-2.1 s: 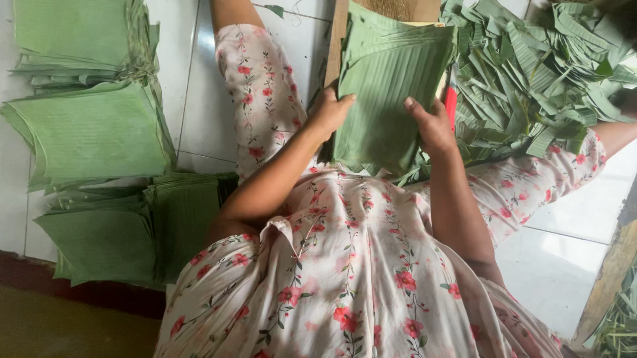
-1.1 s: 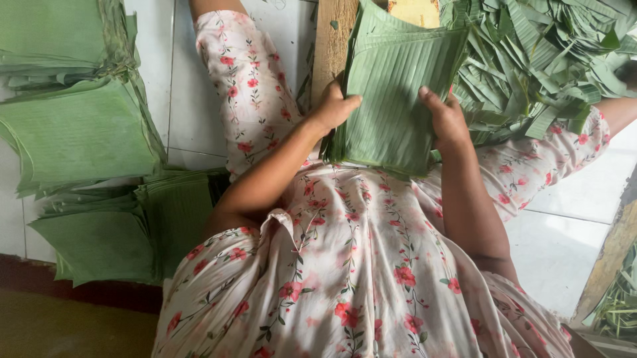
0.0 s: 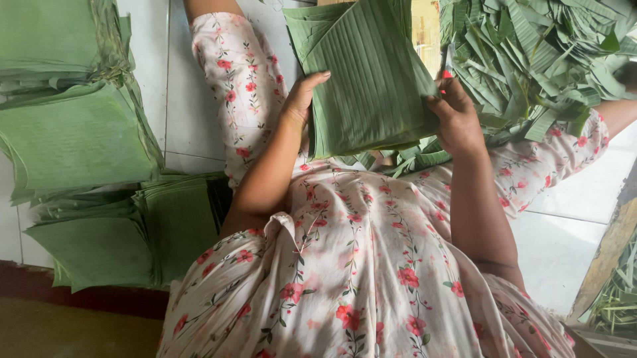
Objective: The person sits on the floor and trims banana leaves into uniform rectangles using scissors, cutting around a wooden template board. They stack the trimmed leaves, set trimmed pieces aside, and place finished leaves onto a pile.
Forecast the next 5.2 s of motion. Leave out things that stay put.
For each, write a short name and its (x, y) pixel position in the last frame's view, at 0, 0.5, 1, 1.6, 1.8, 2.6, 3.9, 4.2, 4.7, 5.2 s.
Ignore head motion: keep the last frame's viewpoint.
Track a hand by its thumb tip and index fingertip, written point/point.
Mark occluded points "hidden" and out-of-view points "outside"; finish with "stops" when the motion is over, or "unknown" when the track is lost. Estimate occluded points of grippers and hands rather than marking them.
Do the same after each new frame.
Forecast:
stack of banana leaf sheets: (362, 80) (358, 79) (362, 73) (355, 81) (355, 75) (360, 79) (399, 89) (391, 102) (409, 83) (361, 25)
left hand: (327, 70)/(335, 67) (330, 69)/(330, 59) (338, 64)/(334, 61) (334, 54)/(329, 42) (333, 55)/(330, 40) (336, 73)/(336, 61) (356, 101)/(352, 68) (345, 106)/(355, 81) (360, 97)/(363, 79) outside
right hand: (430, 99)/(433, 87) (427, 60)/(430, 62) (413, 85)/(411, 70) (377, 109)/(379, 104) (410, 94)/(411, 90) (410, 81)/(422, 55) (405, 113)/(403, 92) (392, 123)/(410, 85) (432, 78)/(432, 72) (382, 22)/(376, 18)

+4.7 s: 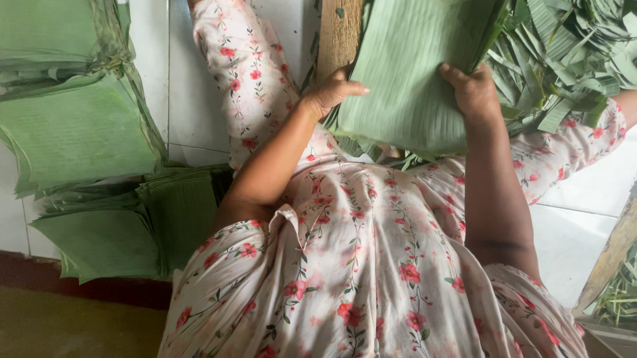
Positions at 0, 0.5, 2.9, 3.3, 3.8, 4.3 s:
stack of banana leaf sheets: (418, 72) (369, 10) (362, 9) stops
yellow printed template board: (432, 30) (432, 30) (432, 30) (432, 30) (504, 5) (342, 9)
red-handled knife: (468, 71) (468, 71) (410, 69) (462, 52) (552, 49) (392, 8)
left hand: (367, 87)/(371, 68) outside outside (359, 60)/(356, 29) (357, 57)/(354, 16) (306, 11)/(273, 3)
right hand: (443, 66)/(443, 60) (391, 7)/(385, 3) (421, 82)/(429, 69) (452, 54)/(463, 60) (520, 66)/(529, 60) (376, 32)/(382, 22)

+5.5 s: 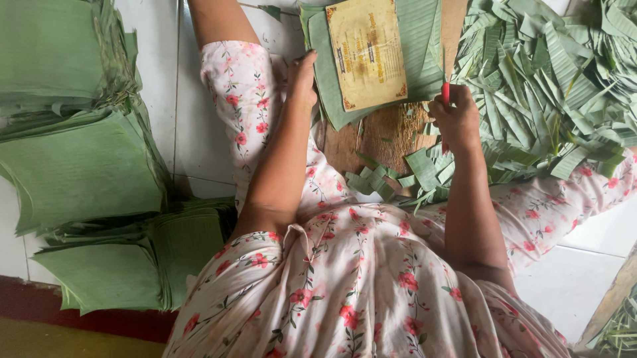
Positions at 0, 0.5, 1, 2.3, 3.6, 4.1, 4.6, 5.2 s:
red-handled knife: (445, 92) (455, 106) (454, 109) (423, 94) (400, 24) (409, 75) (409, 102) (435, 87)
left hand: (317, 41)/(316, 39) (319, 39)/(325, 39) (322, 43)/(323, 42) (386, 95)/(374, 37) (377, 91)/(378, 32) (368, 82)/(375, 29) (364, 85)/(398, 36) (375, 89)/(383, 22)
right hand: (432, 100)/(445, 88) (443, 116)/(456, 103) (443, 115)/(459, 102) (420, 119)/(432, 89) (401, 50)/(404, 6) (411, 108)/(415, 65) (410, 133)/(417, 92) (433, 124)/(451, 83)

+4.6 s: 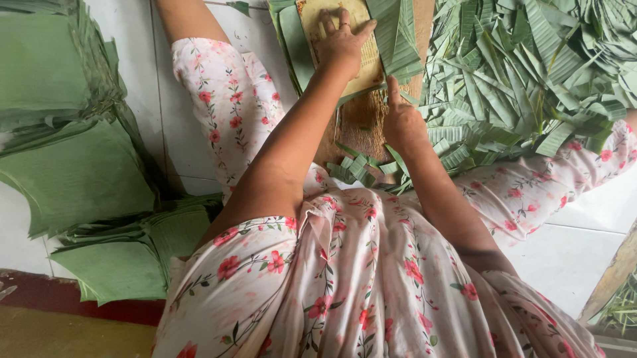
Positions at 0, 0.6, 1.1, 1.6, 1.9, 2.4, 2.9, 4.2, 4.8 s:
red-handled knife: (390, 87) (405, 73) (377, 31) (370, 11) (367, 1) (385, 64) (401, 150) (383, 154) (383, 154)
bunch of narrow leaf offcuts: hidden hidden hidden hidden hidden (408, 36) (408, 36) (391, 3) outside
left hand: (344, 73)/(374, 20) (355, 76)/(356, 6) (349, 45)/(350, 17) (353, 75)/(349, 18) (356, 80)/(349, 19) (347, 66)/(376, 7) (348, 72)/(375, 17) (355, 42)/(359, 4) (353, 49)/(359, 6)
right hand: (393, 118)/(397, 76) (410, 110)/(422, 66) (382, 62)/(389, 18) (371, 33)/outside (366, 32)/outside (392, 103)/(396, 58) (405, 167)/(415, 134) (373, 11)/outside (370, 15)/outside

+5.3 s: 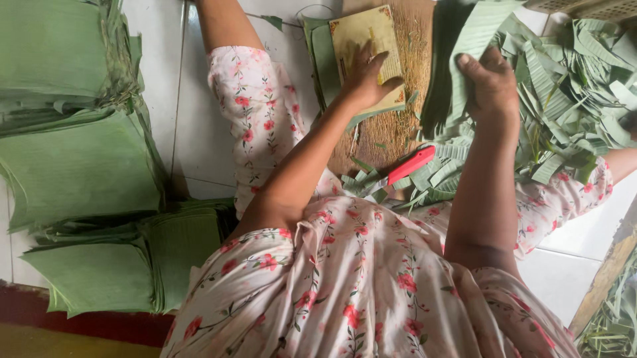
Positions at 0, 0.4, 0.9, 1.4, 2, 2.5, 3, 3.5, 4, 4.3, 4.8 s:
stack of banana leaf sheets: (333, 66) (333, 66) (333, 66) (333, 66) (333, 66) (333, 66) (324, 100) (322, 101) (321, 101) (329, 86) (438, 73)
yellow printed template board: (368, 60) (368, 60) (368, 60) (368, 60) (368, 60) (368, 60) (360, 67) (358, 67) (355, 67) (349, 75) (402, 62)
red-handled knife: (404, 169) (404, 169) (404, 169) (404, 169) (409, 173) (426, 138) (448, 133) (437, 130) (433, 132) (430, 127) (458, 126)
bunch of narrow leaf offcuts: (460, 60) (317, 81) (184, 106) (183, 100) (177, 99) (181, 110) stops
left hand: (402, 84)/(387, 54) (312, 88)/(306, 79) (176, 92)/(166, 81) (175, 95)/(135, 72) (201, 110)/(139, 84) (338, 42)/(360, 26) (381, 58)/(379, 53) (373, 57)/(384, 54) (372, 54)/(378, 50) (373, 49)/(372, 48) (389, 46)/(381, 19)
right hand: (460, 57)/(463, 40) (324, 91)/(335, 63) (339, 132)/(337, 113) (393, 168)/(391, 149) (396, 182)/(393, 167) (416, 132)/(422, 123) (428, 136)/(437, 123) (416, 137)/(421, 123) (410, 141)/(420, 118) (411, 140)/(419, 122) (440, 132)/(447, 117)

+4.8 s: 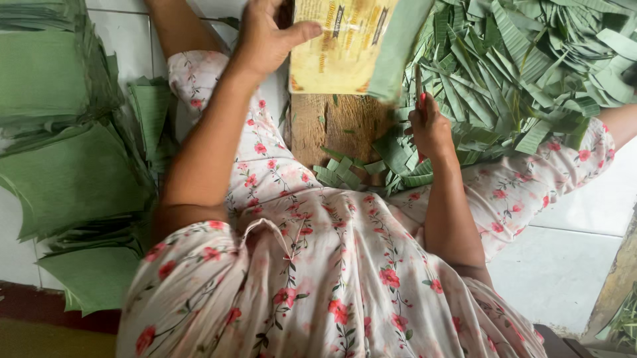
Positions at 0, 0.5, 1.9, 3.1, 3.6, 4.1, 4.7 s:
stack of banana leaf sheets: (383, 48) (343, 58) (314, 60) stops
yellow printed template board: (338, 42) (309, 69) (322, 62) stops
red-handled knife: (421, 101) (401, 91) (351, 30) (356, 55) (379, 126) (373, 80) (387, 53)
left hand: (320, 27)/(310, 1) (302, 81)/(270, 65) (344, 98)/(323, 45) (343, 94)/(325, 43) (346, 94)/(323, 40) (346, 96)/(321, 46) (344, 96)/(321, 51)
right hand: (415, 112)/(422, 95) (396, 111)/(415, 81) (366, 60)/(361, 19) (367, 86)/(366, 45) (385, 158)/(389, 121) (380, 107)/(387, 71) (391, 83)/(402, 48)

